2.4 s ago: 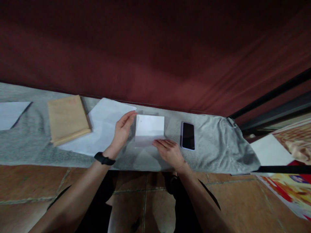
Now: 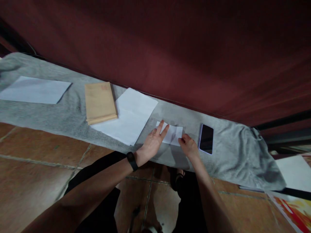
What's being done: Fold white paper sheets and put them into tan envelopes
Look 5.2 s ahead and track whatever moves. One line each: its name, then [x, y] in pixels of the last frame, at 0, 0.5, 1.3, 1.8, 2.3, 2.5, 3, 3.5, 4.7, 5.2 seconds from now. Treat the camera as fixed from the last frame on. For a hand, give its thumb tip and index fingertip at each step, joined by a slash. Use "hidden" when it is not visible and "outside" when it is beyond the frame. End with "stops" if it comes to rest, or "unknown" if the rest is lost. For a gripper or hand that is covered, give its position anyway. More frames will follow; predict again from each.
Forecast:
left hand: [157, 137]/[169, 126] [159, 139]/[165, 134] [159, 141]/[165, 134] [168, 137]/[171, 128] [170, 139]/[168, 127] [169, 139]/[166, 126] [168, 140]/[165, 127] [167, 140]/[168, 129] [168, 141]/[170, 131] [170, 144]/[176, 136]
right hand: [180, 139]/[179, 140] [180, 139]/[183, 134] [166, 138]/[167, 129] [168, 140]/[168, 129] [172, 139]/[174, 129] [175, 140]/[178, 130] [173, 138]/[175, 129] [168, 138]/[171, 129] [177, 140]/[180, 131] [177, 139]/[179, 131]

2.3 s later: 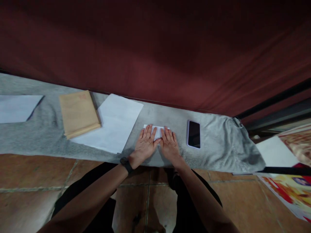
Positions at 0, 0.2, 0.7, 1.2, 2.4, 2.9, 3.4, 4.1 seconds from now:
left hand: [159, 140]/[155, 129] [157, 141]/[154, 128] [157, 142]/[153, 129] [155, 142]/[156, 131] [157, 143]/[158, 132] [160, 145]/[165, 137] [157, 144]/[161, 134] [149, 140]/[147, 128]
right hand: [162, 140]/[162, 130] [164, 140]/[166, 130] [161, 139]/[163, 130] [157, 140]/[159, 130] [166, 141]/[168, 131] [166, 140]/[168, 131] [158, 141]/[161, 131] [166, 142]/[169, 132]

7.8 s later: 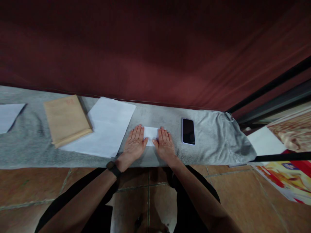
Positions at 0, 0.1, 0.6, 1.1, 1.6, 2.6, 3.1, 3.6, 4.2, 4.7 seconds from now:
left hand: [146, 139]/[143, 128] [145, 140]/[142, 129] [147, 141]/[146, 130] [151, 144]/[154, 133] [151, 142]/[152, 132] [153, 143]/[151, 131] [148, 141]/[148, 130] [146, 139]/[144, 129] [149, 140]/[147, 129] [152, 141]/[147, 129]
right hand: [154, 141]/[159, 130] [155, 141]/[161, 130] [161, 140]/[164, 131] [150, 140]/[152, 131] [154, 141]/[157, 131] [160, 140]/[164, 131] [154, 141]/[159, 131] [156, 141]/[160, 131] [158, 141]/[163, 131] [160, 140]/[164, 131]

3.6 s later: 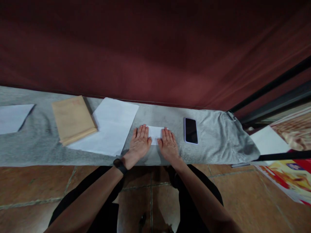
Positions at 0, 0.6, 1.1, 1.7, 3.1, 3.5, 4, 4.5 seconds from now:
left hand: [149, 138]/[147, 128] [152, 139]/[151, 129] [155, 140]/[150, 128] [152, 140]/[150, 128] [156, 140]/[159, 130] [155, 140]/[157, 130] [152, 139]/[151, 128] [154, 138]/[150, 128]

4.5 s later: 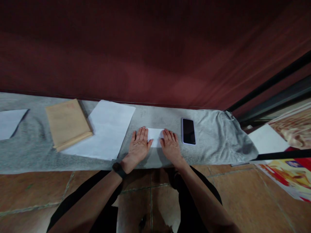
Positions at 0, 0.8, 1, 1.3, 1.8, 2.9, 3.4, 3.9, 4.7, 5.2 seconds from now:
folded white paper sheet: [153, 138] [153, 135] [150, 122] [150, 134] [149, 137] stops
left hand: [151, 140]/[147, 130] [145, 129]/[146, 130] [143, 131]/[147, 132] [143, 143]/[148, 141] [146, 143]/[150, 135] [93, 125]/[76, 119] unknown
right hand: [162, 140]/[163, 132] [165, 128]/[161, 129] [166, 127]/[163, 130] [164, 140]/[160, 142] [151, 139]/[150, 131] [153, 142]/[159, 131] [153, 142]/[159, 132] [152, 142]/[156, 132] [148, 145]/[150, 133] [158, 146]/[161, 135]

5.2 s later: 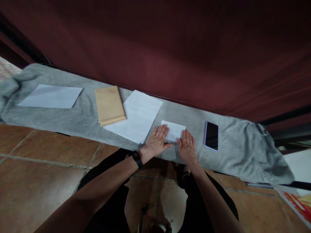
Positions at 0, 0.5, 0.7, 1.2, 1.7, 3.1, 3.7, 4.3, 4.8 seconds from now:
left hand: [172, 145]/[168, 129] [170, 143]/[173, 132] [169, 145]/[172, 135] [166, 144]/[165, 132] [172, 145]/[177, 134] [164, 133]/[161, 123] [170, 149]/[174, 138] [161, 137]/[167, 135] [167, 125]/[165, 118]
right hand: [179, 141]/[184, 131] [175, 142]/[176, 132] [171, 145]/[175, 134] [176, 147]/[183, 137] [173, 142]/[176, 132] [182, 138]/[187, 130] [170, 147]/[174, 135] [177, 142]/[178, 135] [186, 129]/[184, 132]

